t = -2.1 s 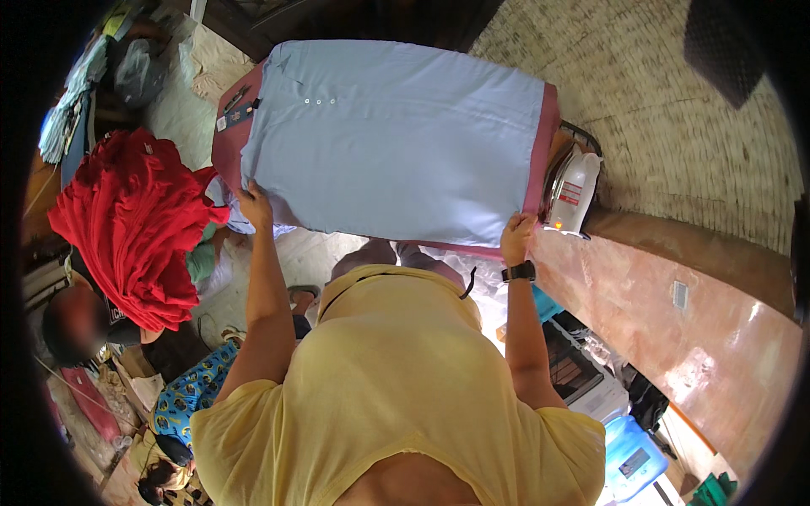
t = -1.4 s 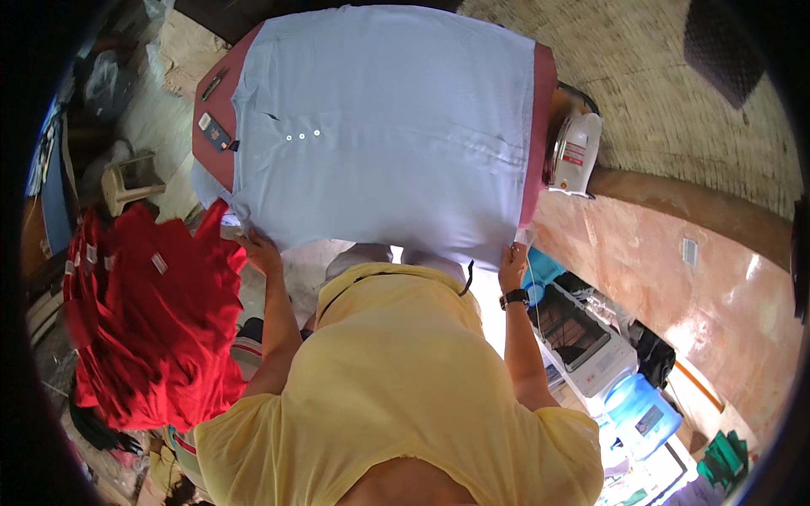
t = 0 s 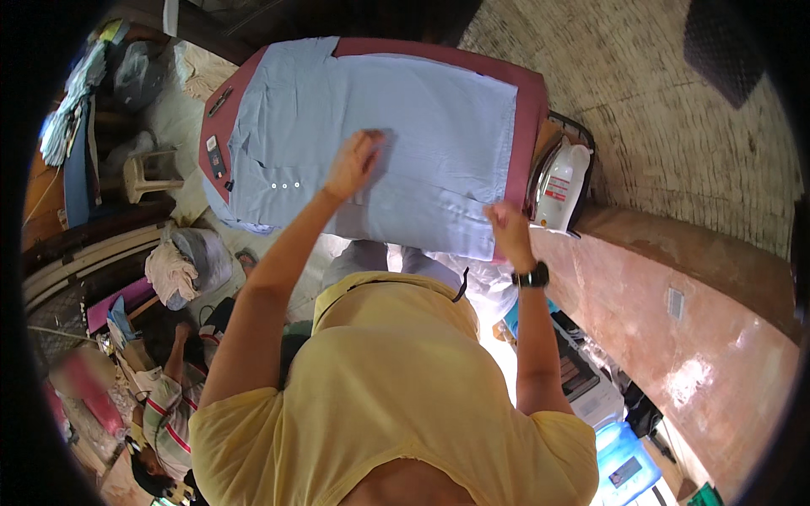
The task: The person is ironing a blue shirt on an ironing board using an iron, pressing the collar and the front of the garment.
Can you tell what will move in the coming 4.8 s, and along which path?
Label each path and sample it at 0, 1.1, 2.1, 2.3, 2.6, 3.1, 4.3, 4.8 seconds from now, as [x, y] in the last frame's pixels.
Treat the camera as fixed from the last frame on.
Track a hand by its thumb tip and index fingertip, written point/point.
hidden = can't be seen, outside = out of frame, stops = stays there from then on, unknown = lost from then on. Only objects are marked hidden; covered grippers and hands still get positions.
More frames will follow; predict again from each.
light blue buttoned shirt: [377, 152] [392, 153] [390, 167] [379, 170] [380, 167] stops
white clothes iron: [559, 186] [559, 186] [559, 186] [559, 186] [559, 186] [559, 186] [563, 178] [530, 166]
left hand: [377, 152]/[384, 138] [320, 49]/[319, 45] [343, 44]/[348, 34] [425, 55]/[431, 44] [505, 109]/[509, 98] [519, 88]/[517, 78] [513, 92]/[524, 90] [516, 91]/[524, 90]
right hand: [489, 208]/[494, 215] [528, 109]/[531, 96] [519, 116]/[537, 109] [484, 208]/[512, 207] [447, 258]/[462, 256] [488, 265]/[491, 270] [562, 171]/[585, 185] [528, 151]/[542, 164]

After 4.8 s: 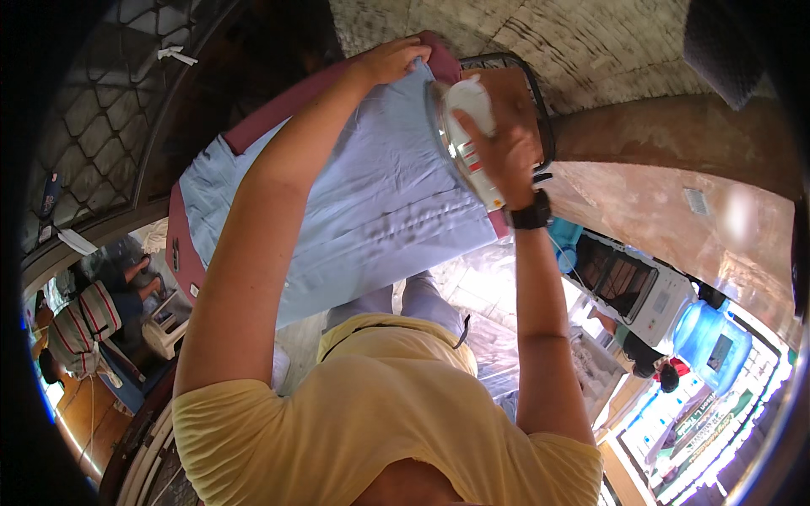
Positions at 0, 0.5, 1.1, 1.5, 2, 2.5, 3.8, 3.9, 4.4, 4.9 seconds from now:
white clothes iron: [471, 139] [436, 111] [423, 98] [435, 113] [439, 97] [420, 113] [272, 135] [257, 140] [244, 148] [377, 112]
left hand: [414, 64]/[420, 59] [410, 44]/[406, 40] [363, 87]/[349, 78] [363, 86]/[351, 77] [363, 87]/[353, 80] [349, 81]/[345, 76] [242, 150]/[233, 152] [234, 152]/[225, 152] [213, 212]/[190, 221] [213, 214]/[200, 212]
right hand: [459, 125]/[483, 125] [424, 90]/[455, 106] [411, 68]/[443, 83] [426, 84]/[454, 87] [429, 67]/[460, 81] [407, 94]/[435, 95] [276, 98]/[303, 102] [261, 103]/[288, 107] [249, 112]/[278, 114] [392, 90]/[397, 87]

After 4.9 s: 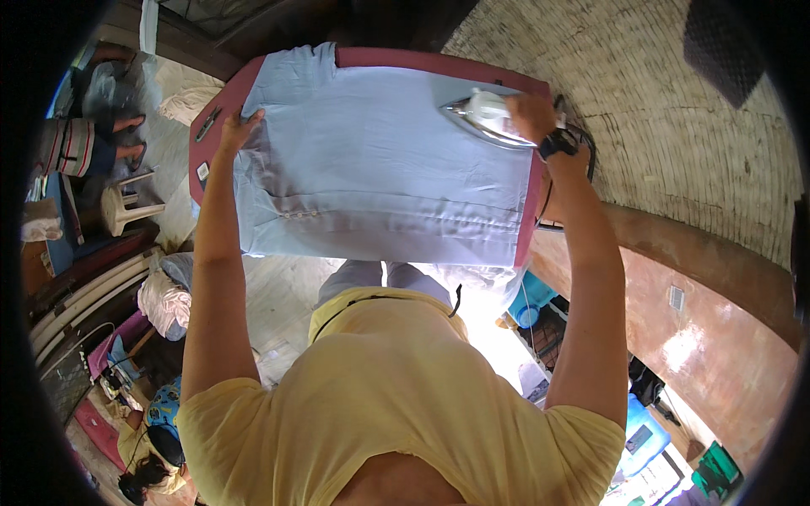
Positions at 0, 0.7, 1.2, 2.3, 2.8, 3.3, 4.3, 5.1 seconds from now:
light blue buttoned shirt: [380, 162] [383, 160] [382, 155] [383, 156] [382, 159] [370, 159] [319, 173] [326, 179]
white clothes iron: [494, 119] [485, 151] [508, 176] [503, 184] [509, 187] [441, 186] [270, 140] [261, 152]
left hand: [266, 110]/[250, 102] [260, 111]/[240, 104] [254, 120]/[234, 111] [246, 125]/[224, 117] [246, 127]/[225, 119] [251, 126]/[229, 119] [228, 132]/[223, 129] [237, 162]/[234, 164]
right hand: [502, 109]/[505, 109] [488, 136]/[493, 143] [512, 167]/[513, 167] [514, 167]/[517, 179] [524, 178]/[527, 182] [432, 189]/[450, 171] [245, 147]/[279, 123] [240, 163]/[271, 135]

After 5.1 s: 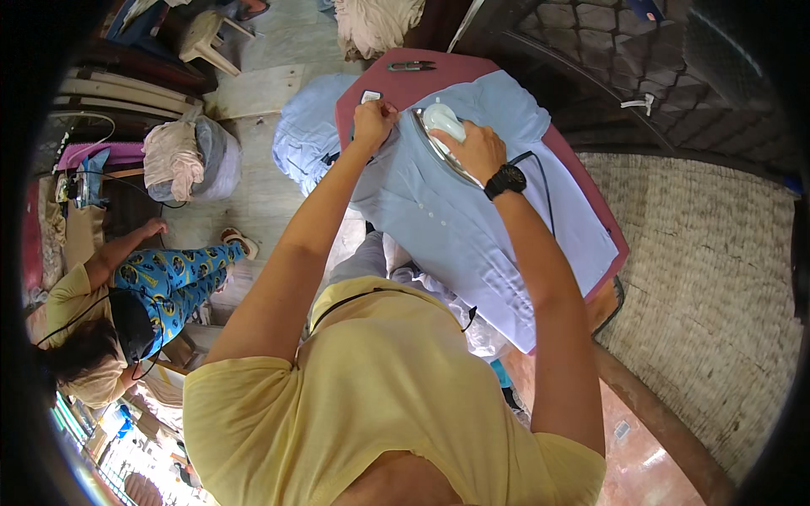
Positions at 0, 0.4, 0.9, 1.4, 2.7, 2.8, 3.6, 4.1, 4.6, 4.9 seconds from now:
white clothes iron: [451, 142] [429, 124] [430, 119] [439, 147] [444, 148] [463, 155] [503, 184] [530, 182] [523, 204] [534, 166]
left hand: [394, 116]/[390, 114] [388, 115]/[384, 113] [388, 112]/[384, 111] [385, 111]/[385, 109] [390, 109]/[382, 104] [397, 117]/[387, 109] [432, 98]/[419, 89] [452, 88]/[448, 79] [529, 126]/[541, 127] [529, 106]/[541, 103]
right hand: [433, 135]/[463, 135] [412, 116]/[444, 118] [411, 113]/[442, 115] [422, 150]/[448, 136] [430, 147]/[455, 137] [448, 151]/[474, 145] [495, 183]/[516, 183] [520, 176]/[536, 183] [525, 188]/[522, 196] [543, 144]/[537, 164]

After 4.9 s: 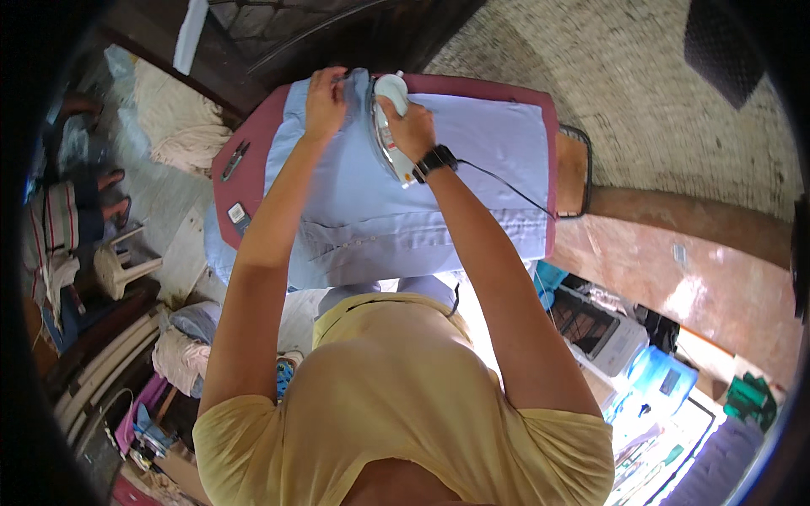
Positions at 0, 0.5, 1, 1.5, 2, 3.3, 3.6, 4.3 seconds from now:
white clothes iron: [394, 124] [429, 137] [478, 109] [513, 146] [414, 185] [328, 198] [306, 182] [327, 199]
dark garment hang tag: [239, 218] [239, 218] [239, 218] [239, 218] [239, 218] [242, 219] [236, 229] [337, 275]
left hand: [341, 85]/[346, 72] [384, 139]/[384, 122] [409, 144]/[404, 117] [405, 139]/[397, 115] [310, 132]/[306, 126] [260, 222]/[230, 226] [252, 225]/[235, 232] [293, 263]/[285, 245]
right hand: [379, 103]/[396, 117] [417, 128]/[438, 130] [481, 86]/[491, 104] [519, 135]/[523, 141] [422, 176]/[425, 177] [310, 211]/[326, 180] [288, 198]/[312, 169] [311, 215]/[326, 188]

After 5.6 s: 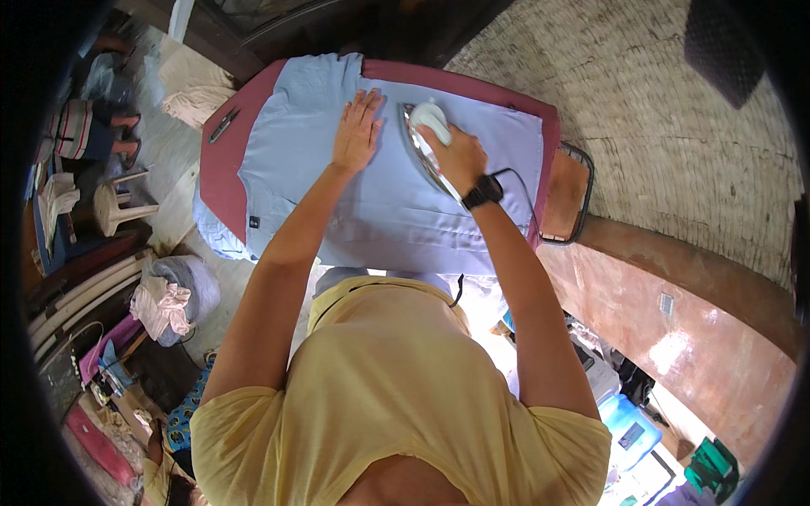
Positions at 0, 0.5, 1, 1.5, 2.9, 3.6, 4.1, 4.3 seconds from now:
white clothes iron: [434, 145] [495, 137] [524, 165] [534, 156] [542, 185] [537, 155] [486, 192] [491, 192]
right hand: [421, 129]/[440, 136] [494, 116]/[509, 132] [530, 139]/[536, 156] [540, 131]/[558, 132] [551, 161]/[553, 174] [539, 134]/[545, 146] [493, 182]/[495, 189] [497, 182]/[501, 184]

